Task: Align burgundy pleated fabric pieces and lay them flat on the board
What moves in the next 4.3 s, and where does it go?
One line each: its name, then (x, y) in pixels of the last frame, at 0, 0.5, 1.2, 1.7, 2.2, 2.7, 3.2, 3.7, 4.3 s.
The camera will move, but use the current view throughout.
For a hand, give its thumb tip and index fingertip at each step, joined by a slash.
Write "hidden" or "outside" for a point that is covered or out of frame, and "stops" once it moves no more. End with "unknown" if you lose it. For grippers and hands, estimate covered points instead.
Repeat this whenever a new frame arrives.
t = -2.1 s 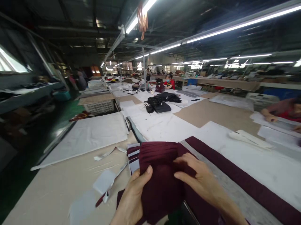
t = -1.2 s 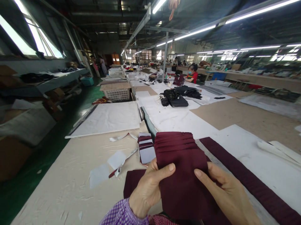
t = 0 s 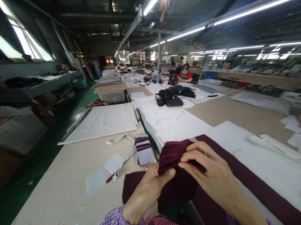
stack of burgundy pleated fabric pieces: (178, 175) (177, 172) (172, 171) (167, 162) (168, 166) (167, 171) (168, 172) (168, 171) (174, 174)
left hand: (177, 170)/(182, 159) (176, 166)/(181, 157) (170, 163)/(175, 158) (159, 156)/(161, 150) (153, 155)/(158, 152) (144, 151)/(157, 147) (145, 150)/(156, 146) (162, 167)/(162, 155) (170, 169)/(169, 159)
right hand: (183, 158)/(183, 162) (180, 157)/(177, 160) (177, 162)/(176, 159) (181, 170)/(179, 176) (181, 166)/(183, 174) (182, 170)/(186, 182) (182, 171)/(190, 184) (182, 170)/(188, 183) (190, 163)/(187, 162)

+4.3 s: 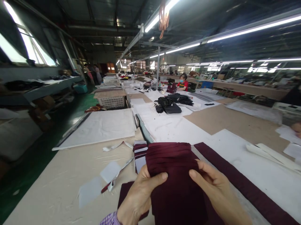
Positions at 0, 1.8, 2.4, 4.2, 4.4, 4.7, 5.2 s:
stack of burgundy pleated fabric pieces: (174, 180) (177, 172) (172, 173) (171, 162) (177, 173) (180, 183) (177, 181)
left hand: (171, 176)/(170, 165) (173, 167)/(170, 157) (148, 146)/(157, 142) unknown
right hand: (189, 170)/(186, 168) (188, 169)/(182, 165) (183, 169)/(179, 157) (187, 171)/(187, 171) (194, 169)/(196, 161) (188, 159)/(184, 152) (183, 159)/(179, 155)

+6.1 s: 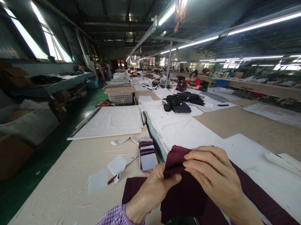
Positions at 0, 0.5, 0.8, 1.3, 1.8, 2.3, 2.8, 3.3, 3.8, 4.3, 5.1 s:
stack of burgundy pleated fabric pieces: (183, 184) (174, 173) (176, 172) (175, 175) (173, 183) (175, 188) (177, 189) (172, 182) (170, 174) (174, 179) (173, 184)
left hand: (185, 176)/(190, 164) (170, 164)/(171, 159) (171, 164)/(174, 158) (168, 165)/(170, 158) (168, 173)/(172, 168) (172, 181)/(179, 174) (176, 184)/(182, 179) (165, 171)/(169, 166) (162, 163)/(163, 157) (157, 161)/(164, 155) (147, 148)/(159, 145)
right hand: (187, 162)/(184, 164) (193, 175)/(191, 172) (192, 173)/(192, 182) (190, 177)/(190, 179) (192, 172)/(192, 163) (186, 170)/(184, 165) (186, 173)/(182, 169) (188, 175)/(185, 168) (182, 187)/(175, 169) (186, 178)/(182, 165) (185, 179)/(179, 168)

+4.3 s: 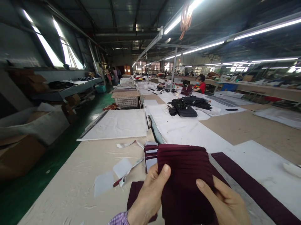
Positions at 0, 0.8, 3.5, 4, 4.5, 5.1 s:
stack of burgundy pleated fabric pieces: (185, 182) (183, 187) (183, 181) (188, 175) (188, 186) (189, 184)
left hand: (168, 163)/(174, 157) (157, 151)/(168, 148) (176, 178)/(177, 166) (204, 175)/(201, 160) unknown

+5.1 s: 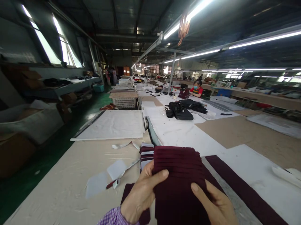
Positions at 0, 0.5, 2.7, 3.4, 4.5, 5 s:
stack of burgundy pleated fabric pieces: (180, 184) (176, 187) hidden (225, 208) (222, 205) (223, 204)
left hand: (167, 170)/(169, 161) (152, 150)/(163, 148) (202, 191)/(204, 185) (197, 189)/(207, 183) (200, 189)/(210, 188) (216, 196)/(210, 188)

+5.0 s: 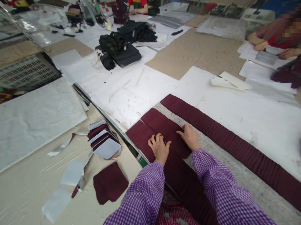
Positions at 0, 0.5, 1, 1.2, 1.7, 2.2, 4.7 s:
small flat burgundy fabric piece: (110, 183) (110, 183) (110, 183) (110, 183) (110, 183) (110, 183) (92, 205)
left hand: (169, 142)/(164, 138) (168, 141)/(164, 138) (167, 141)/(164, 137) (167, 141)/(164, 137) (163, 136)/(164, 128) (172, 138)/(174, 128) (69, 211)/(70, 212)
right hand: (179, 130)/(183, 128) (174, 142)/(174, 137) (172, 137)/(171, 133) (167, 131)/(167, 124) (166, 131)/(167, 123) (170, 134)/(173, 125) (119, 224)/(128, 192)

